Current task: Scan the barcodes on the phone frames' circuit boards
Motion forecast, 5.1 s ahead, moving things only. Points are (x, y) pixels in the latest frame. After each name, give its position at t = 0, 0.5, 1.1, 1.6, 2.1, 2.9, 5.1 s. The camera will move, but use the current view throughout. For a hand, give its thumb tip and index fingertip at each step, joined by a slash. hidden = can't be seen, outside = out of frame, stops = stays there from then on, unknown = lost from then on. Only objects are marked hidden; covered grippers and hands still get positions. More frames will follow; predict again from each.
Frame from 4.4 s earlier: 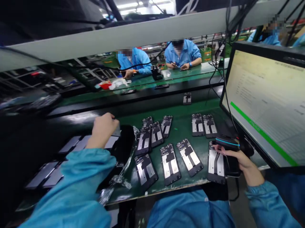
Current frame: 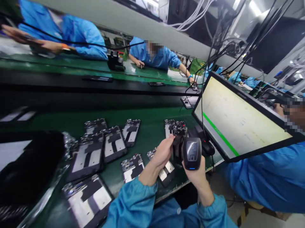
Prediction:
black handheld barcode scanner: (192, 154) (191, 172) (186, 166) (191, 170) (198, 175) (208, 179) (195, 154)
black phone frame with circuit board: (179, 141) (178, 154) (181, 147) (179, 149) (180, 151) (188, 150) (192, 171)
left hand: (174, 137)/(180, 140) (180, 141)/(176, 141) (177, 142)/(178, 144) (173, 143)/(174, 145) (174, 145)/(171, 143) (186, 146)/(178, 138) (6, 146)/(6, 140)
right hand: (182, 161)/(185, 157) (187, 181)/(184, 175) (182, 178)/(181, 172) (186, 181)/(185, 175) (187, 188)/(189, 181) (199, 192)/(199, 184) (191, 161)/(188, 157)

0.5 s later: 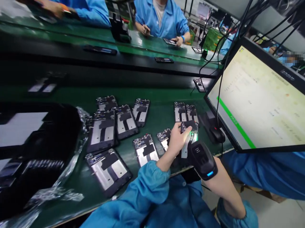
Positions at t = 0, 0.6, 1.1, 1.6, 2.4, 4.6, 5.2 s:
black handheld barcode scanner: (203, 160) (198, 154) (204, 158) (212, 165) (222, 170) (207, 141) (206, 145)
black phone frame with circuit board: (189, 139) (192, 133) (190, 134) (192, 137) (200, 137) (203, 158) (203, 158)
flat grey phone battery: hidden hidden hidden hidden hidden outside (184, 129)
left hand: (192, 127)/(187, 126) (189, 128)/(190, 130) (185, 128)/(186, 130) (186, 131)/(183, 127) (199, 133)/(191, 124) (13, 115)/(12, 109) (183, 123)/(181, 118)
right hand: (198, 167)/(195, 162) (193, 164)/(192, 159) (197, 168)/(197, 162) (200, 176)/(202, 169) (211, 181)/(211, 173) (202, 147)/(198, 143) (203, 155)/(199, 145)

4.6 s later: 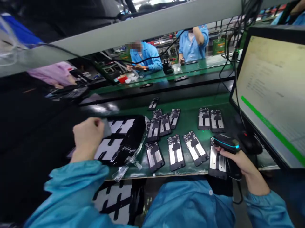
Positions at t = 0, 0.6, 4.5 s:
flat grey phone battery: (106, 128) (204, 131) hidden
left hand: (123, 116)/(123, 113) (202, 125)/(202, 120) (190, 117)/(201, 118)
right hand: (220, 151)/(219, 147) (220, 159)/(218, 148) unknown

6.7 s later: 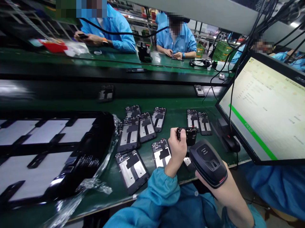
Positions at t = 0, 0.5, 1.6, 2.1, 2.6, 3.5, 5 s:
black handheld barcode scanner: (208, 164) (196, 174) (227, 151) (222, 150) (217, 149) (225, 140) hidden
black phone frame with circuit board: (189, 137) (192, 137) (211, 153) (207, 156) (207, 156) (207, 156) hidden
flat grey phone battery: hidden hidden hidden (54, 124) (133, 140) (209, 156) hidden
left hand: (182, 130)/(181, 134) (189, 131)/(183, 132) (215, 140)/(206, 134) (84, 121)/(79, 119) unknown
right hand: (197, 173)/(198, 160) (189, 184)/(187, 164) (220, 157)/(218, 152) unknown

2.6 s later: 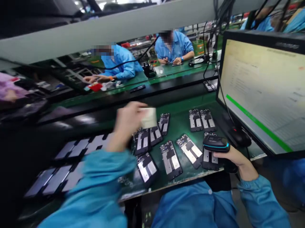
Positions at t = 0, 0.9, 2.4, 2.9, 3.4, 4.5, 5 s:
black handheld barcode scanner: (217, 145) (226, 135) hidden (210, 155) (212, 150) (234, 160) (205, 171)
black phone frame with circuit board: hidden hidden (143, 98) (183, 124) (194, 139) (200, 145) (196, 141)
flat grey phone battery: (138, 146) (211, 153) hidden hidden hidden hidden hidden
right hand: (212, 156)/(209, 144) (222, 137)/(216, 135) unknown

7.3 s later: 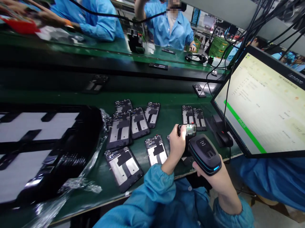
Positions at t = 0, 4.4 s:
black phone frame with circuit board: (189, 133) (198, 130)
left hand: (183, 126)/(182, 133) (196, 123)/(188, 120)

